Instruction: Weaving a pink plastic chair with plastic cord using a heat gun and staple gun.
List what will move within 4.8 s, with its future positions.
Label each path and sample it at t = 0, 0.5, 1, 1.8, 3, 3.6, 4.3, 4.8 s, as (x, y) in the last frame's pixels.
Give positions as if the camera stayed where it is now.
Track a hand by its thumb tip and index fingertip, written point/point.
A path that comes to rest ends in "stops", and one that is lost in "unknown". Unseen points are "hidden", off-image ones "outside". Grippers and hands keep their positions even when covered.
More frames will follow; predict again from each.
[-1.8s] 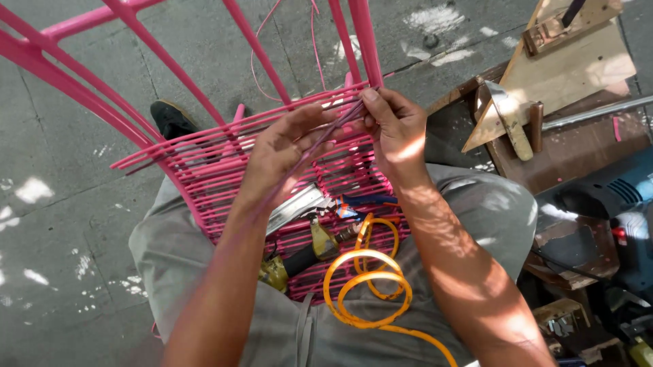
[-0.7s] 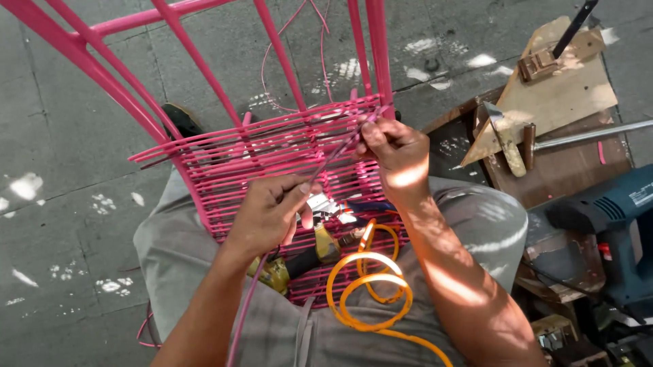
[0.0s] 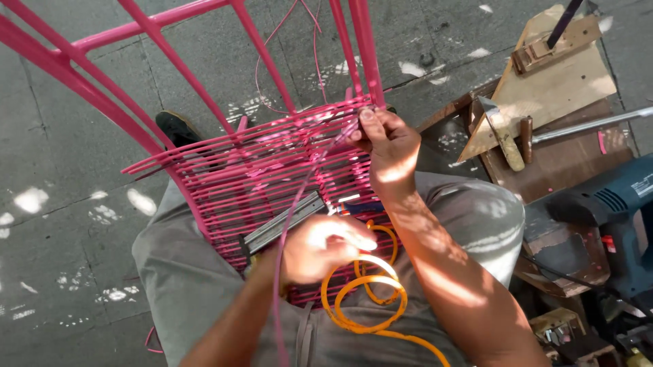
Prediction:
dark purple plastic cord: (306, 181) (250, 248) (233, 226) (240, 178) (234, 168) (220, 104) (228, 93) (221, 94)
left hand: (352, 242)/(365, 234) (320, 130)/(330, 125) (336, 119)/(331, 127) (343, 91)/(341, 98) (361, 99)/(353, 97) (356, 95)/(351, 94) stops
right hand: (367, 115)/(359, 118) (359, 115)/(352, 118) (355, 117)/(352, 116) (394, 95)/(393, 86) (384, 102)/(382, 95) (396, 98)/(387, 98) (390, 102)/(387, 98) (382, 105)/(377, 100)

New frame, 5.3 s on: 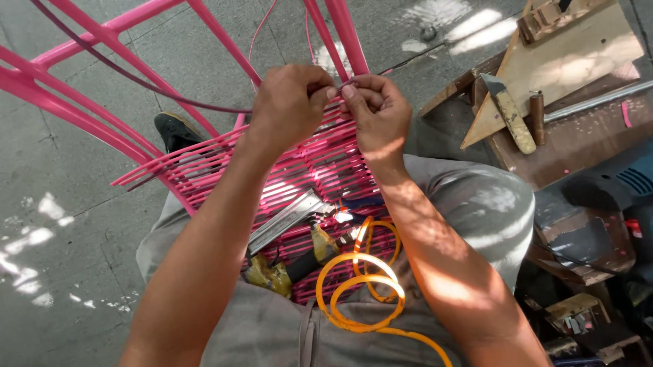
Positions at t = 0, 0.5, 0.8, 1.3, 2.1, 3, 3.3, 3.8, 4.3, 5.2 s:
dark purple plastic cord: (194, 103) (189, 102) (190, 117) (205, 95) (216, 82) (229, 83) (233, 86) (241, 93) (247, 91) (256, 88)
yellow pneumatic staple gun with orange hose: (291, 250) (291, 250) (291, 250) (291, 250) (291, 250) (360, 245) (413, 127) (409, 109) stops
left hand: (332, 90)/(330, 87) (331, 94)/(332, 90) (335, 99)/(335, 94) (335, 84)/(332, 86) (336, 83)/(335, 87) (340, 74)/(334, 67) (334, 79)/(328, 67) (345, 85)/(322, 62) (344, 80)/(324, 59) (346, 77)/(329, 52)
right hand: (348, 87)/(354, 81) (348, 91)/(345, 81) (347, 90)/(342, 82) (389, 71)/(386, 64) (308, 305)/(299, 295) (365, 277)/(352, 250) (378, 167)/(385, 148) (375, 142)/(382, 135) (374, 139)/(379, 134) (376, 137)/(379, 121)

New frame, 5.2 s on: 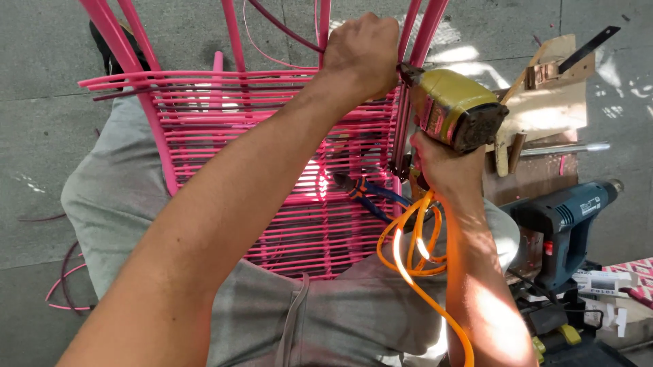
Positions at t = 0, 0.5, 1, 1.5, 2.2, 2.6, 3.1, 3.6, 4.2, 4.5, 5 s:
dark purple plastic cord: (291, 34) (290, 32) (266, 11) (254, 10) outside (214, 5) outside (214, 8) (194, 15) (195, 18) (202, 20)
yellow pneumatic staple gun with orange hose: (444, 120) (446, 111) (459, 146) (325, 201) (303, 189) (298, 198) (302, 203) stops
blue and black heat gun: (563, 217) (563, 217) (563, 217) (563, 217) (563, 217) (563, 217) (563, 217) (563, 217) (642, 225) (494, 196) (454, 169)
pink woven plastic chair: (276, 100) (276, 100) (276, 100) (276, 100) (276, 100) (276, 100) (302, 101) (307, 93) (293, 102) stops
left hand: (389, 69)/(384, 38) (377, 57)/(379, 31) (381, 53)/(378, 56) (372, 67)/(365, 61) (347, 65)/(333, 66) (344, 61)/(332, 61) (339, 63)/(328, 63) (331, 58)/(330, 59) (320, 59)/(321, 62) stops
right hand: (414, 135)/(421, 122) (419, 126)/(424, 126) (428, 163)/(434, 165) (340, 241)/(330, 182) (302, 224)/(292, 181) (306, 231)/(292, 191) (410, 87)/(410, 74) (456, 96)/(463, 86) (634, 238)/(638, 216) (550, 222)/(526, 188) (493, 199)/(463, 177)

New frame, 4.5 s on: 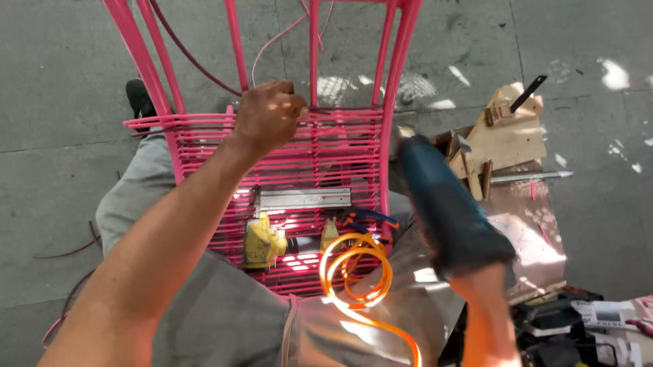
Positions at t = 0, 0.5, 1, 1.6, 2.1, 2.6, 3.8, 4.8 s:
dark purple plastic cord: (209, 75) (215, 77) (206, 82) (209, 82) (205, 79) (202, 80) (159, 127) (152, 126)
blue and black heat gun: (451, 209) (418, 191) (414, 189) (533, 260) (436, 194) (403, 194) (271, 193) (286, 184)
left hand: (307, 108)/(302, 110) (308, 108)/(302, 109) (299, 110)/(295, 112) (300, 113)/(296, 111) (301, 111)/(295, 109) (295, 111)/(291, 110) (136, 127)/(135, 127) (123, 125)/(118, 121)
right hand: (500, 231)/(478, 205) (455, 217)/(428, 200) (405, 229)/(404, 213) (502, 239)/(528, 213) (433, 221)/(432, 200) (404, 226)/(406, 200) (283, 231)/(268, 210) (307, 228)/(296, 206)

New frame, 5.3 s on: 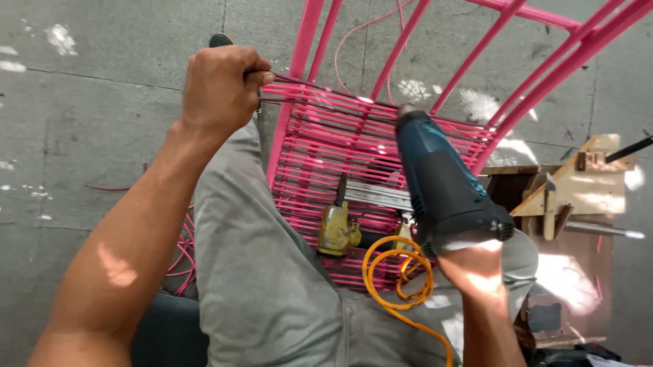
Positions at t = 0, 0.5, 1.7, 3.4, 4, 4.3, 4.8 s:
dark purple plastic cord: (301, 83) (300, 84) (331, 91) (381, 119) (383, 120) (381, 120) (376, 114)
blue and black heat gun: (444, 183) (384, 173) (458, 198) (575, 299) (565, 303) (592, 289) (592, 289)
left hand: (272, 72)/(267, 67) (274, 76)/(270, 68) (272, 73)/(265, 69) (303, 81)/(298, 76) (303, 79)/(294, 78) (302, 81)/(297, 77) (303, 94)/(302, 87)
right hand: (428, 216)/(427, 203) (367, 208)/(370, 184) (428, 234)/(435, 216) (553, 322)/(546, 320) (533, 318)/(565, 318) (520, 259)/(521, 251) (424, 127)/(420, 130)

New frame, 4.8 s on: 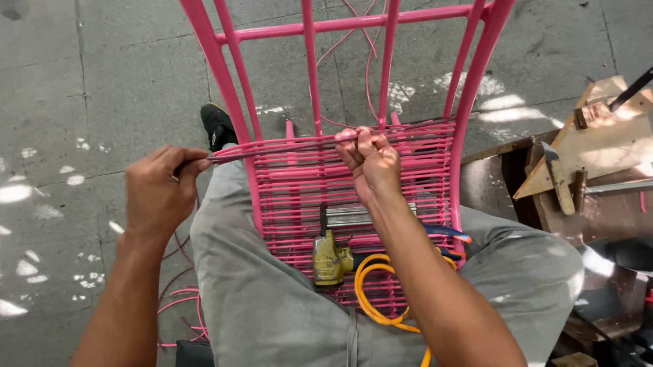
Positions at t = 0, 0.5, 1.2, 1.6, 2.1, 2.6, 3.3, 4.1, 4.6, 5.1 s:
dark purple plastic cord: (296, 144) (304, 136) (302, 137) (292, 132) (292, 137) (302, 125) (299, 114) (286, 120) (285, 121) (292, 121)
yellow pneumatic staple gun with orange hose: (345, 247) (345, 247) (345, 247) (345, 247) (345, 247) (345, 247) (352, 232) (414, 207) (433, 169) (434, 161)
left hand: (206, 159)/(202, 154) (175, 150)/(174, 145) (358, 135)/(363, 126) (365, 137)/(364, 126) (372, 142)/(363, 144) (376, 129)/(371, 129) (374, 109)/(374, 105) (369, 130)/(362, 124) (355, 122)/(352, 127) (357, 128)/(356, 125)
right hand: (365, 131)/(361, 136) (380, 133)/(376, 139) (387, 148)/(388, 137) (402, 145)/(400, 143) (386, 139)/(390, 139) (400, 165)/(399, 161) (370, 268)/(349, 227) (397, 236)/(388, 205) (388, 194)/(389, 173) (389, 191)/(388, 167)

